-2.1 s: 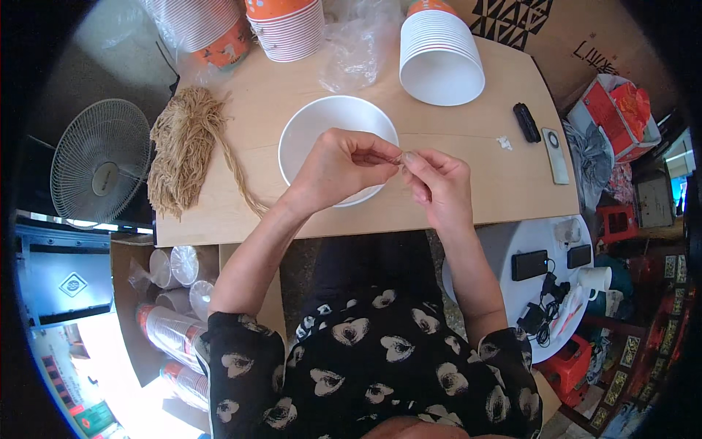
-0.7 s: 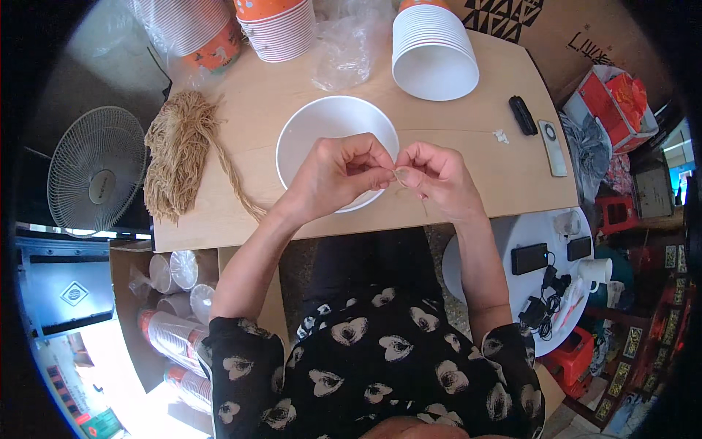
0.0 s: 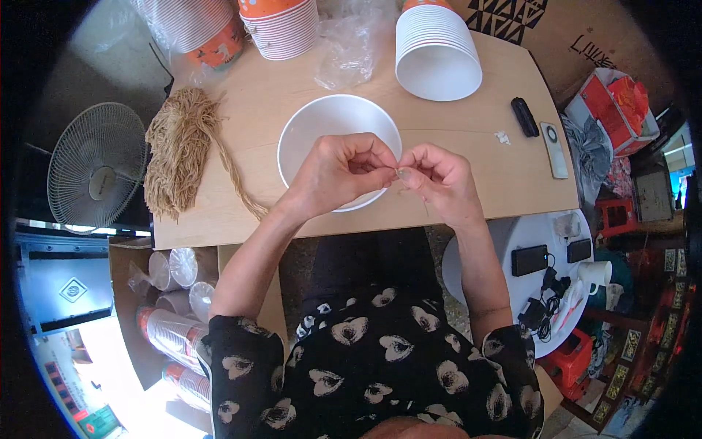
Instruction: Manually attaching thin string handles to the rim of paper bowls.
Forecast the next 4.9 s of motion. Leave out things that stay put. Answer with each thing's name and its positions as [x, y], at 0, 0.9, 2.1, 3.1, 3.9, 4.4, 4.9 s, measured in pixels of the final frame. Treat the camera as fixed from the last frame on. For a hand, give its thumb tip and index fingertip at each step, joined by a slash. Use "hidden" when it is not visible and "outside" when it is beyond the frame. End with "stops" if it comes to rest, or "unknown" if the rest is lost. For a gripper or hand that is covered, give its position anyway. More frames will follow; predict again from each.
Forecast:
thin tan string: [398, 173] [399, 175] [404, 171] [416, 212] [359, 258] [332, 240] [333, 237]
left hand: [391, 177]/[391, 169] [390, 180]/[390, 171] [395, 182]/[399, 169] [348, 177]/[340, 143] [398, 182]/[406, 152] [439, 273]/[456, 248] unknown
right hand: [400, 173]/[400, 168] [402, 171]/[401, 167] [417, 156]/[415, 153] [430, 225]/[427, 223] [379, 296]/[370, 296] [364, 308]/[356, 304] [371, 290]/[362, 290]

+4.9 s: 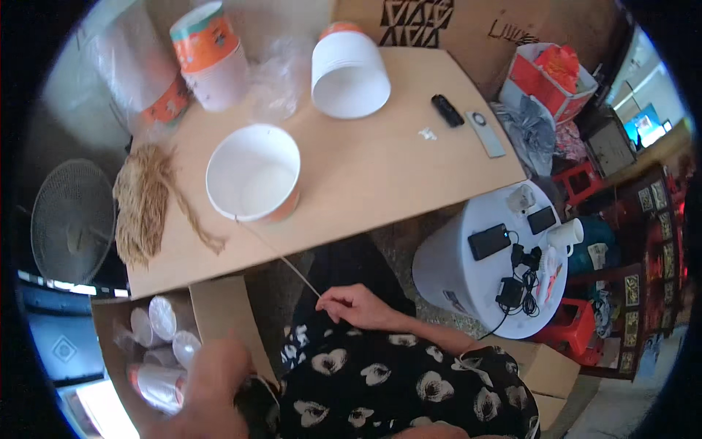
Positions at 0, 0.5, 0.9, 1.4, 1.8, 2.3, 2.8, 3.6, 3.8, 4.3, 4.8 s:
white and orange paper bowl: [254, 173] [254, 173] [254, 173] [254, 173] [254, 173] [254, 173] [254, 173] [259, 165] [261, 163] stops
thin tan string: [284, 259] [291, 248] [300, 252] [303, 254] [335, 239] [254, 239] [266, 242] [162, 211] [98, 195] [207, 194] [248, 166]
right hand: [329, 302]/[322, 304] [318, 289]/[312, 291] [317, 302]/[312, 299] [353, 235]/[347, 235] [351, 245]/[342, 247] [292, 258]/[286, 260] [299, 265]/[304, 263] [308, 195]/[298, 185] [303, 198]/[297, 192] [289, 195]/[285, 188] [284, 194]/[274, 185]

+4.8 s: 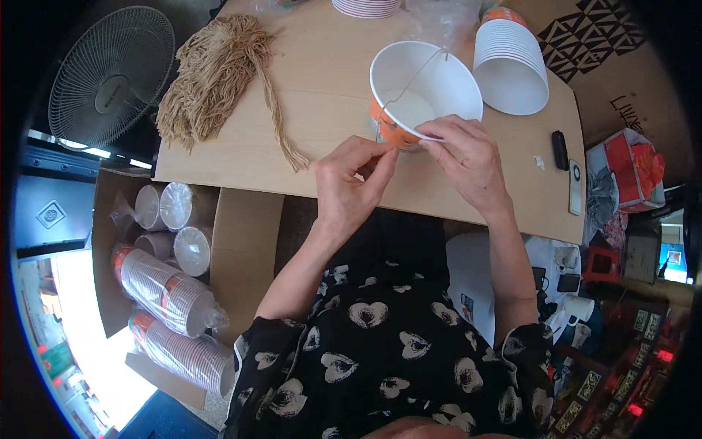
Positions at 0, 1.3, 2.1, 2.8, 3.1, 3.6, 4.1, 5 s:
white and orange paper bowl: [423, 95] [420, 96] [420, 93] [419, 93] [421, 92] [419, 91] [431, 87] [439, 91]
thin tan string: [400, 93] [398, 110] [403, 103] [402, 102] [405, 99] [407, 92] [392, 107] [426, 85]
left hand: [392, 158]/[392, 151] [403, 182]/[402, 176] [398, 147]/[394, 143] [398, 142]/[393, 139] [401, 139]/[397, 135] [382, 150]/[379, 139] [390, 77]/[390, 69] [403, 110]/[408, 105]
right hand: [426, 148]/[423, 133] [416, 178]/[416, 178] [432, 160]/[437, 135] [432, 150]/[434, 134] [436, 118]/[427, 107] [415, 125]/[414, 122] [403, 128]/[409, 123] [433, 103]/[429, 106]

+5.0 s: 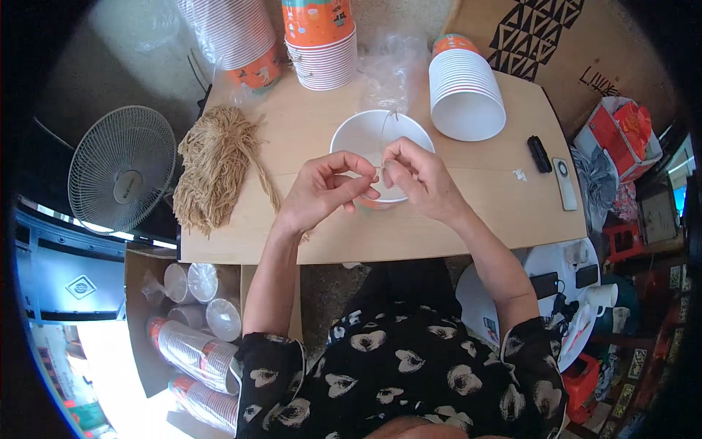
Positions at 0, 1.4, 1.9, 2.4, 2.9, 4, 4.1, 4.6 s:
thin tan string: [381, 154] [403, 153] [385, 170] [386, 171] [392, 169] [397, 169] [397, 169] [381, 186]
left hand: [367, 181]/[370, 175] [372, 188]/[371, 177] [370, 191]/[367, 186] [366, 189]/[369, 181] [370, 191]/[372, 186] [377, 196]/[378, 191] [377, 195]/[378, 190] [370, 194]/[373, 189]
right hand: [390, 167]/[388, 170] [381, 174]/[375, 175] [391, 158]/[378, 155] [399, 186]/[401, 176] [388, 193]/[391, 190] [391, 189]/[387, 191] [391, 189]/[386, 191] [387, 182]/[385, 178]

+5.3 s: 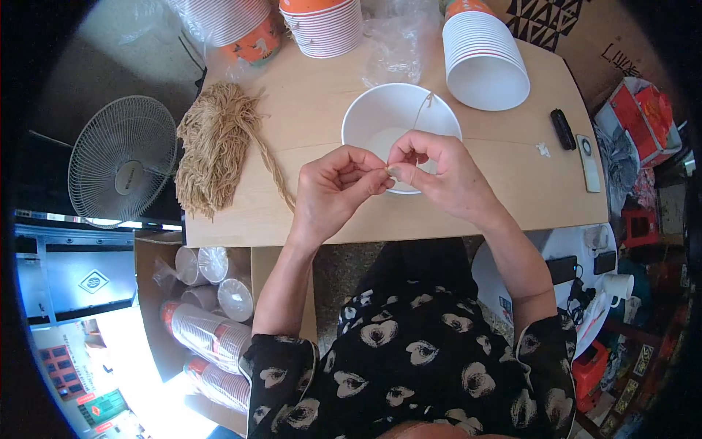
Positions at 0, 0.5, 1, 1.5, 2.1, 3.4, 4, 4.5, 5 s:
thin tan string: [392, 168] [395, 166] [393, 168] [392, 168] [392, 164] [420, 151] [429, 140] [419, 138] [409, 146]
left hand: [380, 173]/[380, 165] [379, 173]/[379, 163] [379, 175]/[380, 165] [378, 173]/[379, 164] [381, 176]/[380, 159] [399, 176]/[400, 168] [382, 161]/[385, 161] [387, 164]/[388, 162] [383, 168]/[387, 163]
right hand: [393, 168]/[396, 167] [396, 163]/[397, 161] [397, 172]/[400, 169] [396, 166]/[394, 163] [396, 164]/[394, 162] [431, 150]/[432, 145] [324, 431]/outside [324, 423]/[309, 426] [425, 187]/[420, 172]

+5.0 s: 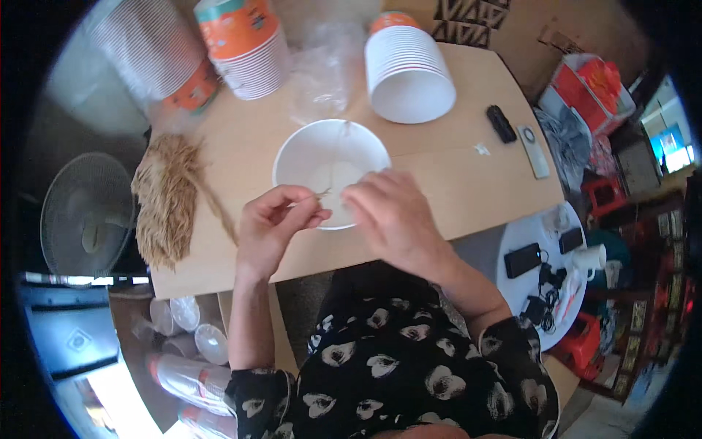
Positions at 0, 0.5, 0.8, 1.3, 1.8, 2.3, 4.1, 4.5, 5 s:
thin tan string: [331, 178] [326, 173] [325, 181] [330, 180] [363, 162] [331, 174] [342, 189] [340, 200] [326, 194]
left hand: [310, 204]/[314, 198] [317, 201]/[325, 197] [309, 194]/[318, 197] [308, 195]/[311, 201] [312, 192]/[317, 197] [320, 194]/[323, 199] [323, 208]/[330, 206] [322, 214]/[327, 203] [320, 208]/[315, 185]
right hand: [348, 216]/[340, 203] [333, 194]/[330, 188] [341, 191]/[336, 188] [350, 185]/[340, 181] [365, 186]/[343, 163] [341, 201]/[313, 165] [354, 194]/[356, 190] [347, 191]/[349, 193] [327, 193]/[331, 196]

